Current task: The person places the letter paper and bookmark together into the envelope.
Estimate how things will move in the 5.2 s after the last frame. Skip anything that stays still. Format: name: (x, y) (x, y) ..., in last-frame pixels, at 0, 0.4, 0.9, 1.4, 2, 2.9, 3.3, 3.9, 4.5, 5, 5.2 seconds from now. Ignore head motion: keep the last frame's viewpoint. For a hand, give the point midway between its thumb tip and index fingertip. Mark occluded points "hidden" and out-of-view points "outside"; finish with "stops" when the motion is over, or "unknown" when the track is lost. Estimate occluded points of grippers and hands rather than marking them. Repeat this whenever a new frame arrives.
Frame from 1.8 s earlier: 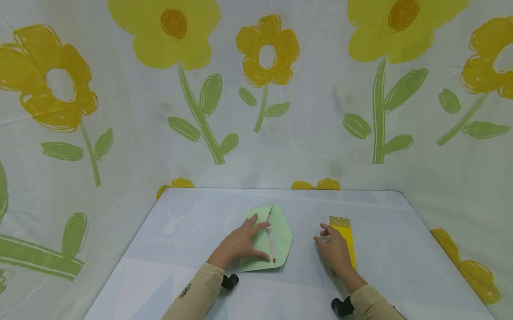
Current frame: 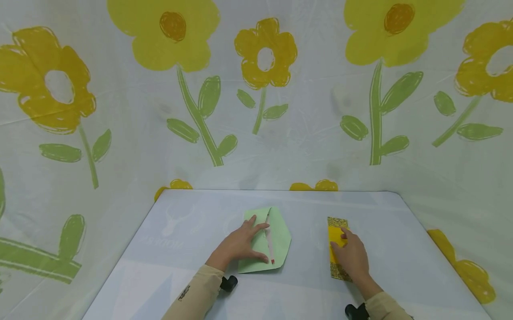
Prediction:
yellow bookmark with patterned ends: (338, 242) (338, 242) (338, 242) (338, 242) (339, 246) (338, 244) (337, 245) (334, 243) (331, 242) (328, 241) (326, 240)

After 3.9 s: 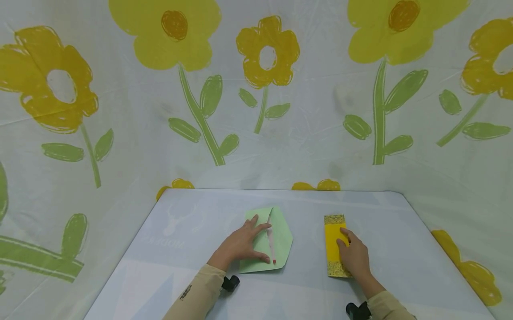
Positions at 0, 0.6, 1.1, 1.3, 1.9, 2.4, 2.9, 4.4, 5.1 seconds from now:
yellow bookmark with patterned ends: (336, 244) (334, 243) (330, 242) (329, 241) (323, 240) (319, 239) (314, 239) (304, 237) (298, 235)
right hand: (340, 236) (338, 234) (334, 232) (333, 231) (327, 230) (322, 229) (319, 229) (307, 226) (302, 225)

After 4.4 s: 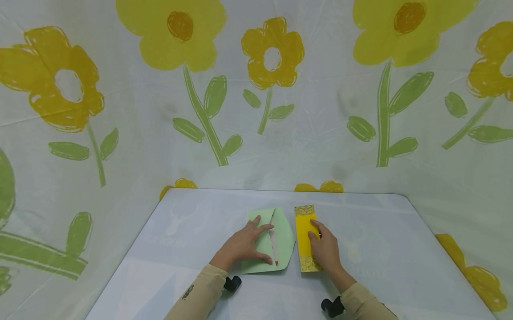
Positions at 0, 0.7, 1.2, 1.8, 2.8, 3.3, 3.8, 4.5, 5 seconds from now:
yellow bookmark with patterned ends: (307, 238) (301, 236) (299, 236) (295, 234) (290, 236) (287, 237) (285, 238) stops
right hand: (310, 227) (305, 226) (302, 226) (297, 225) (292, 227) (290, 229) (288, 230) stops

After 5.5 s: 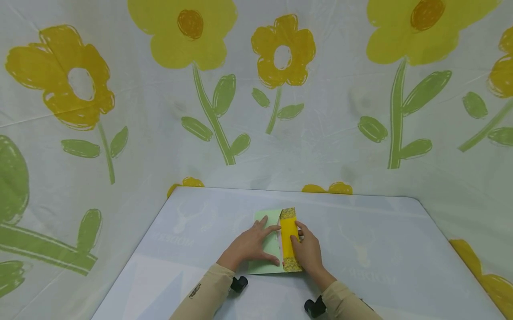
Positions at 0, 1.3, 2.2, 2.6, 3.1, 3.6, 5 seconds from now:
right hand: (293, 230) (289, 232) (286, 233) (286, 234) (283, 234) (283, 231) (286, 231)

